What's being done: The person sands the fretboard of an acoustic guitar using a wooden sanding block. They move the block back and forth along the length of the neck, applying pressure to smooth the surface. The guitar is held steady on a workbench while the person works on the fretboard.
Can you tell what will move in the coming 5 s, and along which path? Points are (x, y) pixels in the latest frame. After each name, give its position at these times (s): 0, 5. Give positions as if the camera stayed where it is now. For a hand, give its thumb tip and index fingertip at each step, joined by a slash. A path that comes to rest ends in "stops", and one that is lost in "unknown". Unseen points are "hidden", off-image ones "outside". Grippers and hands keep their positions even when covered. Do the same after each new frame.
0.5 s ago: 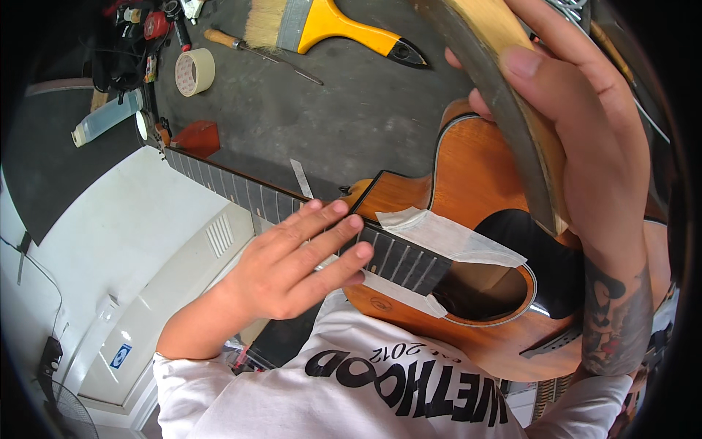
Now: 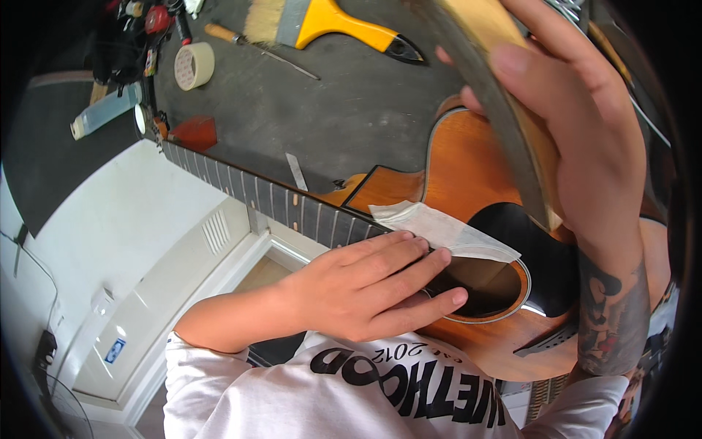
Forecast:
wooden sanding block: (505, 93) (376, 187)
right hand: (518, 89)/(500, 18) (350, 198)/(332, 138)

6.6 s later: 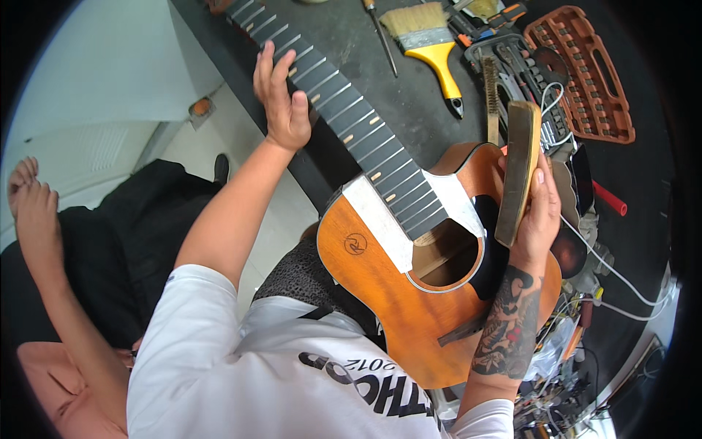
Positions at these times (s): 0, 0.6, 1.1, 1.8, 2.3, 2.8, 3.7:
wooden sanding block: (519, 172) (511, 159) (540, 170) (416, 303) (380, 258) (382, 245) (381, 241)
left hand: (307, 91)/(296, 49) (405, 224)/(427, 169) (282, 58)/(310, 25) (301, 99)/(352, 84) (313, 117)/(369, 111) (337, 142)/(378, 139) (344, 186)/(377, 182)
right hand: (537, 165)/(526, 136) (528, 156)/(523, 134) (559, 174)/(541, 151) (429, 311)/(443, 304) (403, 262)/(412, 306) (410, 253)/(403, 307) (416, 249)/(410, 297)

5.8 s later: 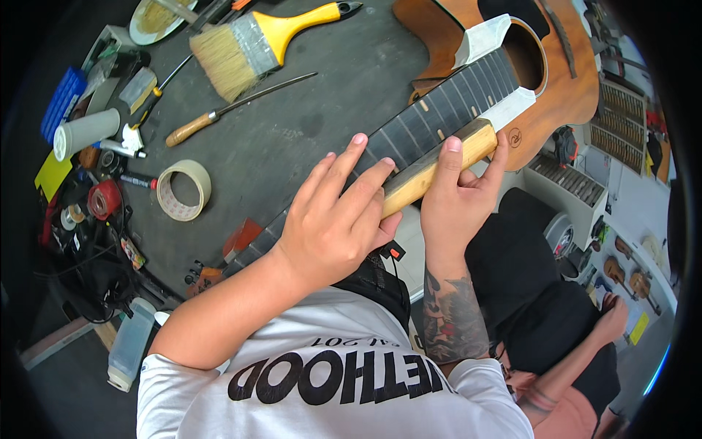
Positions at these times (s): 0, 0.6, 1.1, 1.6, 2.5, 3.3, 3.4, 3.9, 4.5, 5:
wooden sanding block: (437, 169) (393, 193) (376, 210) (349, 228) (332, 244) (343, 245) (323, 259) (336, 249) (340, 244) (333, 252)
left hand: (385, 213)/(373, 192) (329, 247)/(317, 202) (287, 227)/(300, 199) (289, 220)/(304, 200) (296, 219)/(308, 200) (296, 227)/(308, 205) stops
right hand: (453, 139)/(496, 135) (411, 173)/(459, 166) (392, 192)/(436, 176) (365, 212)/(413, 192) (347, 236)/(391, 214) (352, 242)/(398, 218) (340, 252)/(387, 226) (348, 244)/(389, 217) stops

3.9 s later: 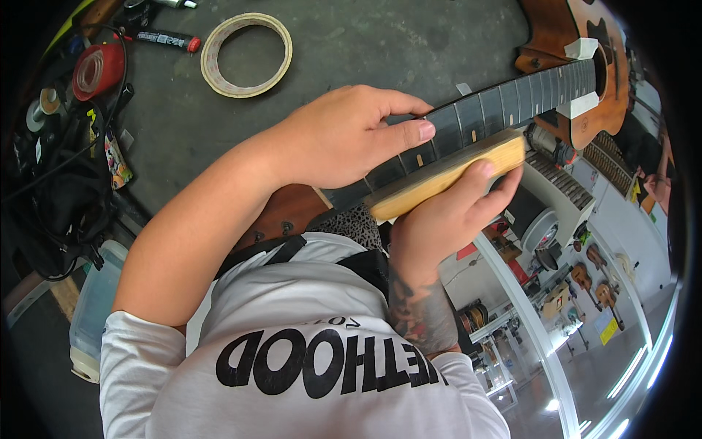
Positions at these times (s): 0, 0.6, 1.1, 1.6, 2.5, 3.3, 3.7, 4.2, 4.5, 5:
wooden sanding block: (446, 177) (454, 171) (440, 180) (441, 181) (474, 160) (449, 180) (433, 186) (465, 164) (423, 194) (525, 138)
right hand: (491, 167)/(501, 154) (496, 166)/(502, 153) (489, 169)/(502, 157) (490, 167)/(502, 155) (511, 153)/(520, 147) (500, 161)/(511, 152) (488, 169)/(507, 158) (504, 155)/(512, 146) (470, 189)/(495, 175) (561, 137)/(560, 125)

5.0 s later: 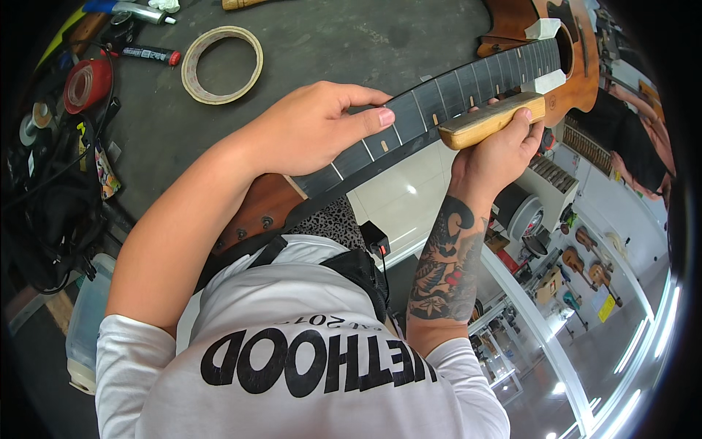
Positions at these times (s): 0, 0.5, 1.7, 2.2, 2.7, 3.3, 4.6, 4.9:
wooden sanding block: (494, 121) (478, 124) (404, 171) (409, 169) (425, 159) (430, 158) (421, 159) (421, 159)
left hand: (385, 117)/(385, 114) (389, 118)/(385, 113) (401, 121)/(389, 111) (405, 119)/(396, 108) (407, 119)/(400, 108) (406, 119)/(399, 107) stops
right hand: (528, 114)/(527, 105) (513, 109)/(521, 111) (446, 152)/(468, 145) (450, 151)/(470, 144) (463, 146)/(474, 139) (461, 145)/(476, 139) (454, 141)/(471, 137) (455, 142)/(471, 137)

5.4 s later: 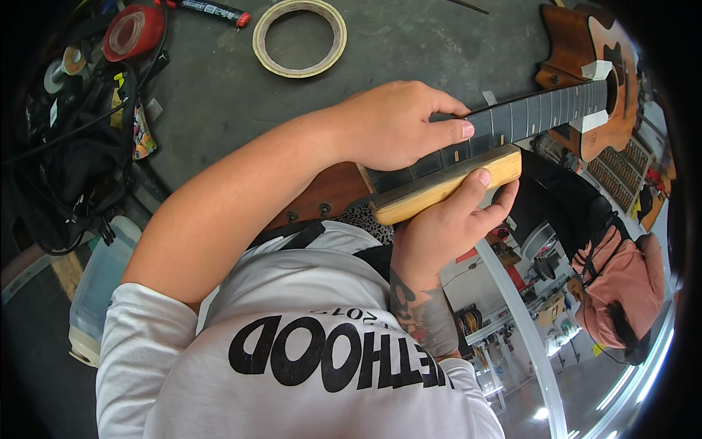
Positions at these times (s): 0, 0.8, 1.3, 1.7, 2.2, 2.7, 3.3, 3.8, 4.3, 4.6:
wooden sanding block: (449, 185) (522, 161) (496, 207) (463, 216) (465, 218) (461, 214) (481, 195) (478, 160) (478, 171) (474, 179)
left hand: (475, 133)/(461, 115) (469, 133)/(451, 117) (394, 185)/(444, 93) (409, 150)/(464, 79) (459, 129)/(508, 47) (363, 167)/(392, 87) (428, 132)/(434, 55) (460, 120)/(445, 85) (457, 131)/(456, 120) (464, 138)/(461, 129)
right hand: (499, 171)/(514, 167) (553, 160)/(555, 156) (524, 205)/(526, 193) (486, 209)/(492, 196) (487, 211)/(491, 198) (481, 207)/(488, 193) (491, 200)/(499, 178) (498, 168)/(512, 152) (497, 182)/(513, 162) (494, 194)/(509, 169)

